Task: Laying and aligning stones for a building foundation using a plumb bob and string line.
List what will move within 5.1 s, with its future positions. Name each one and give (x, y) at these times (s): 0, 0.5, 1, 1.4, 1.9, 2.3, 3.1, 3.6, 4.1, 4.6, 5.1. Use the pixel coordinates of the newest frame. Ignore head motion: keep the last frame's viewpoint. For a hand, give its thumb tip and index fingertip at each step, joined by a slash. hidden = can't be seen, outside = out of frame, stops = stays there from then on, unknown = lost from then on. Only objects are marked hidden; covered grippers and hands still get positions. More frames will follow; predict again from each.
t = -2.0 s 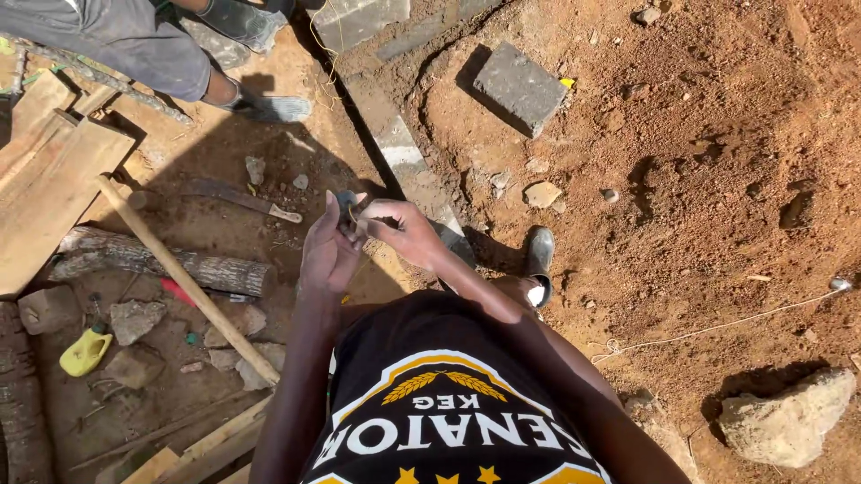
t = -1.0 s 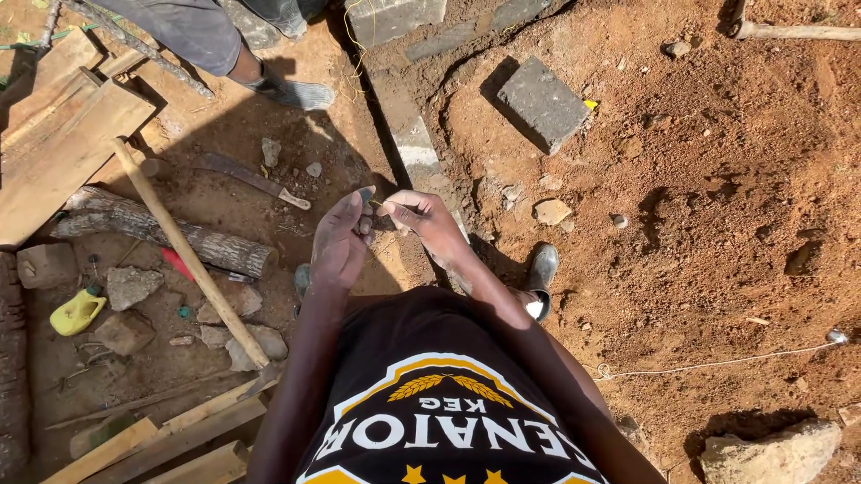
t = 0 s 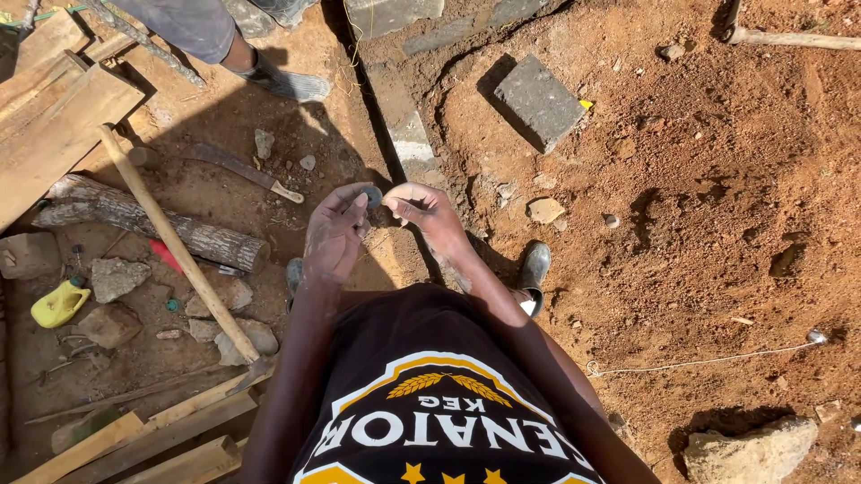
small grey metal plumb bob piece: (371, 196) (367, 196) (369, 198) (371, 205) (375, 200) (375, 203) (396, 185) (388, 183) (387, 181) (387, 186) (385, 195)
thin yellow string: (381, 204) (378, 205) (380, 206) (378, 201) (376, 193) (374, 187) (396, 203) (383, 195) (385, 193) (391, 224) (375, 205)
left hand: (363, 198)/(367, 182) (358, 194)/(367, 182) (356, 193)/(368, 182) (362, 192)/(364, 181) (364, 188)/(366, 184) (314, 179)/(354, 170) (363, 198)/(347, 183) (383, 193)/(372, 191) (378, 192)/(366, 180) (371, 187)/(364, 175) (372, 198)/(369, 186)
right hand: (398, 206)/(395, 202) (393, 208)/(390, 204) (392, 206)/(389, 201) (385, 204)/(381, 195) (391, 198)/(387, 190) (383, 202)/(372, 186) (408, 185)/(386, 182) (403, 189)/(385, 179) (403, 187)/(385, 177) (397, 197)/(393, 177) (383, 210)/(388, 188)

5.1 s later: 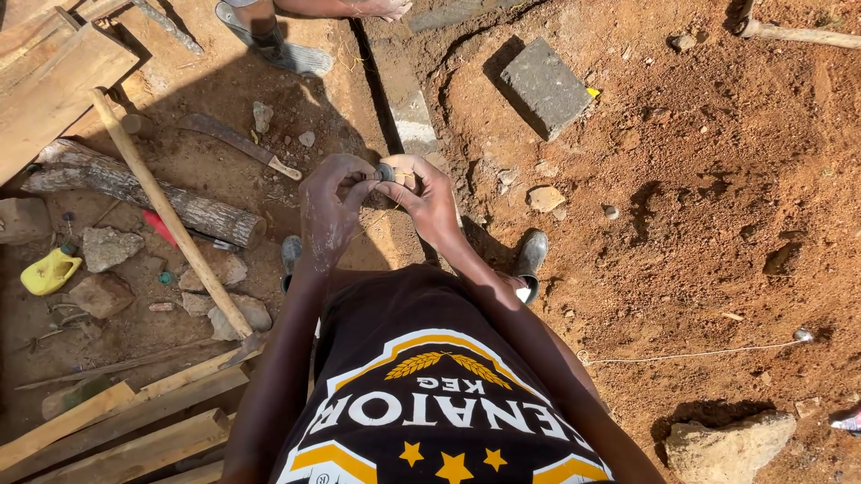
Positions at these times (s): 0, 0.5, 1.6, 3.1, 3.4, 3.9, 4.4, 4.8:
small grey metal plumb bob piece: (386, 173) (388, 177) (365, 183) (372, 206) (380, 209) (376, 206) (355, 183) (357, 181)
thin yellow string: (375, 183) (374, 185) (384, 175) (390, 202) (395, 202) (388, 196) (370, 188) (367, 190)
left hand: (373, 175)/(370, 162) (359, 171)/(356, 166) (356, 168)/(363, 181) (401, 210)/(401, 191) (403, 204)/(401, 200) (383, 187)/(383, 190) (344, 166)/(353, 176) (346, 167)/(354, 178)
right hand: (384, 188)/(390, 166) (384, 190)/(391, 166) (413, 180)/(408, 170) (397, 143)/(379, 170) (422, 149)/(385, 158) (397, 171)/(378, 173) (386, 192)/(385, 190) (370, 193)/(370, 189)

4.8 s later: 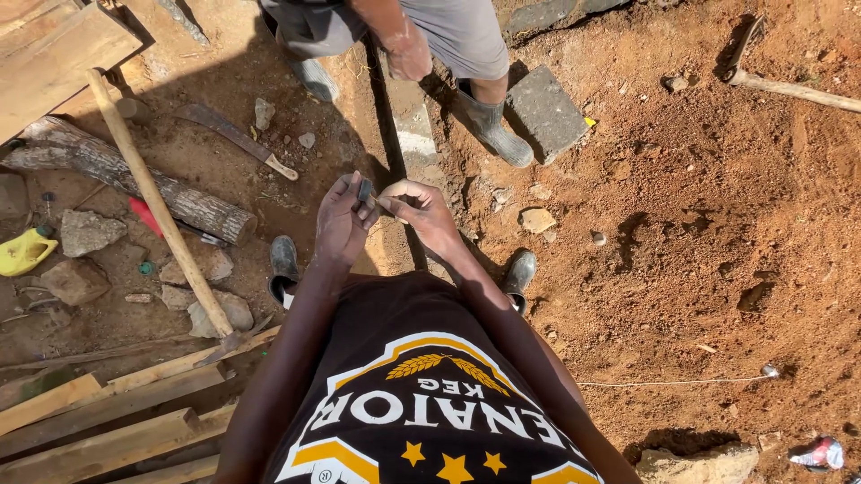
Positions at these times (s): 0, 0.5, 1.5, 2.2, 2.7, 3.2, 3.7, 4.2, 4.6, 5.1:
small grey metal plumb bob piece: (365, 190) (367, 197) (363, 223) hidden hidden hidden hidden hidden hidden hidden
thin yellow string: (375, 199) (378, 204) (367, 199) (366, 194) (362, 197) (373, 193) (383, 202) (386, 208) (395, 219) (387, 223)
left hand: (355, 175)/(362, 186) (361, 178)/(368, 189) (358, 171)/(363, 173) (346, 189)/(346, 169) (346, 184)/(352, 174) (365, 190)/(357, 175) (383, 200)/(373, 188) (377, 203)/(380, 191) (392, 218)/(394, 205) (373, 205)/(372, 199)
right hand: (379, 203)/(379, 199) (378, 200)/(376, 197) (376, 191)/(369, 190) (373, 195)/(369, 195) (367, 199)/(367, 195) (377, 193)/(379, 180) (394, 198)/(386, 190) (386, 207)/(376, 182) (388, 209)/(381, 179) (397, 208)/(393, 200)

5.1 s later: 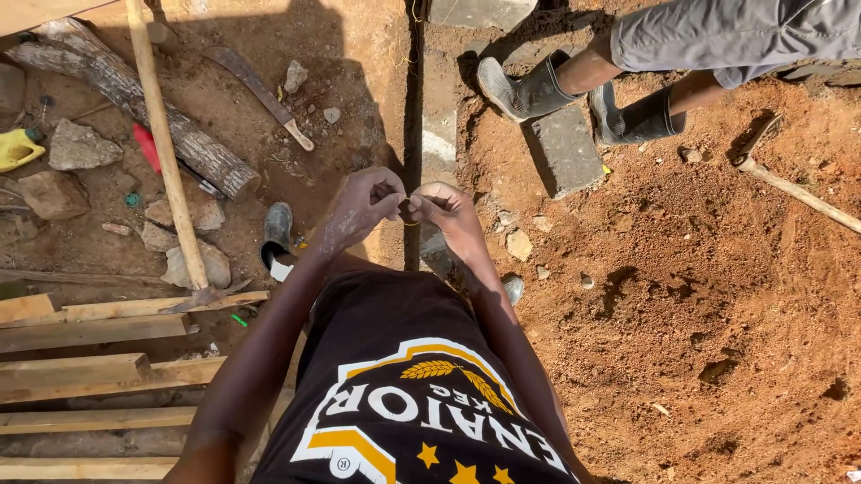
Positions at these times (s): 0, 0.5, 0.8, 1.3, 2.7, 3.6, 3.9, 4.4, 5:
thin yellow string: (409, 221) (410, 223) (403, 220) (378, 201) (358, 199) (344, 205) (341, 207) (348, 212) (360, 218)
left hand: (402, 199)/(402, 193) (410, 200)/(409, 186) (405, 198)/(399, 190) (395, 165)/(385, 169) (347, 202)/(348, 197) (347, 216)/(338, 211) (349, 214)/(350, 214) stops
right hand: (422, 208)/(419, 199) (426, 202)/(422, 198) (416, 203)/(408, 190) (377, 210)/(375, 209) (367, 174)/(365, 170) (351, 212)/(352, 211) (344, 211)/(339, 207) (351, 220)/(336, 205) (357, 214)/(357, 207)

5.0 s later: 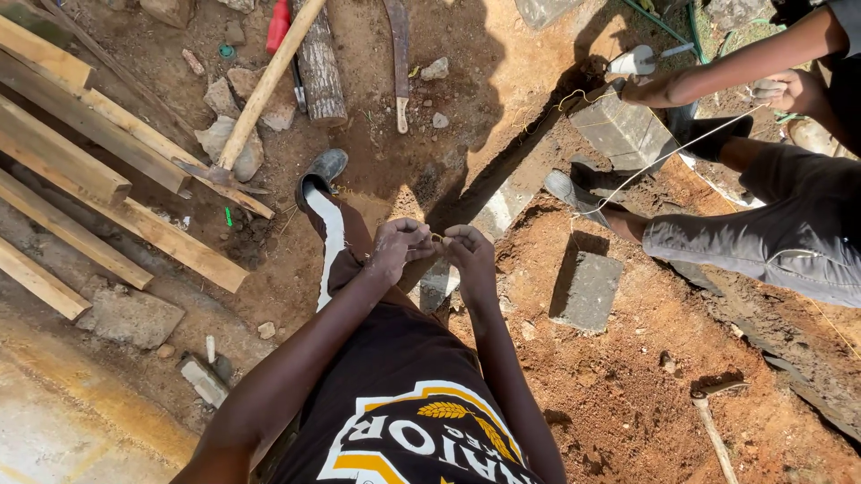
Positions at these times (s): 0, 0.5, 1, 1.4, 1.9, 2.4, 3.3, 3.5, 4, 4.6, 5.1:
thin yellow string: (437, 238) (434, 221) (436, 233) (441, 229) (449, 235) (433, 240) (431, 224) (426, 230) (435, 235) (436, 242) (435, 247)
left hand: (427, 223)/(424, 229) (411, 196)/(411, 200) (426, 210)/(430, 212) (440, 229)/(442, 226) (439, 229)/(440, 229) (433, 224)/(429, 223) (423, 243)/(418, 233) (427, 243)/(427, 239) stops
right hand: (444, 237)/(446, 230) (458, 234)/(454, 238) (456, 225)/(454, 219) (470, 224)/(461, 218) (466, 231)/(460, 222) (439, 245)/(442, 241) (430, 236)/(431, 237) (430, 238)/(430, 234) (441, 242)/(444, 228) (439, 240)/(446, 232) (444, 244)/(448, 235)

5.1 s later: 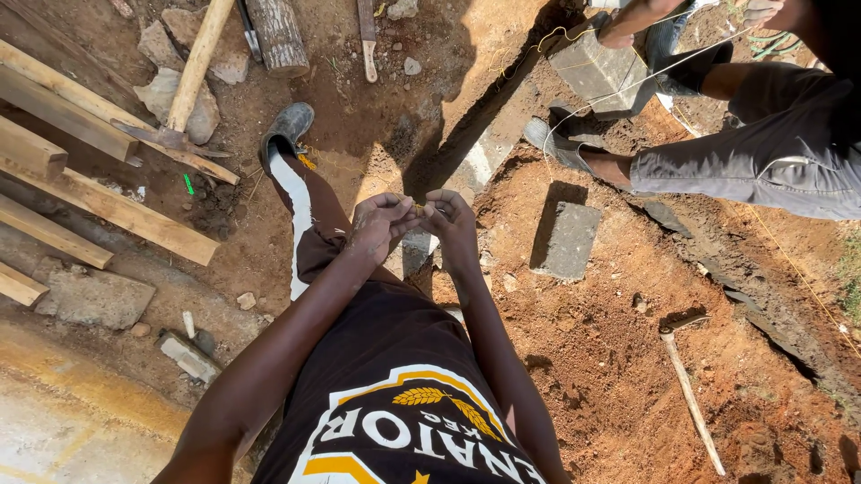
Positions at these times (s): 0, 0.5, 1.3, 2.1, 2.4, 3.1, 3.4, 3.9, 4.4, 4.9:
thin yellow string: (417, 208) (421, 204) (424, 201) (419, 192) (413, 197) (411, 193) (417, 183) (412, 200) (410, 197) (419, 200)
left hand: (411, 198)/(409, 201) (410, 189)/(408, 193) (395, 177)/(393, 177) (399, 185)/(397, 188) (405, 182)/(402, 188) (416, 204)/(411, 201) (410, 198)/(404, 203) (413, 202)/(410, 203) (405, 189)/(404, 198) (413, 196)/(409, 205)
right hand: (427, 206)/(430, 195) (436, 204)/(438, 196) (442, 205)/(437, 201) (443, 184)/(438, 186) (424, 194)/(429, 191) (417, 207)/(416, 205) (417, 194)/(417, 195) (412, 202)/(411, 198) (420, 210)/(413, 195) (416, 197)/(428, 186)

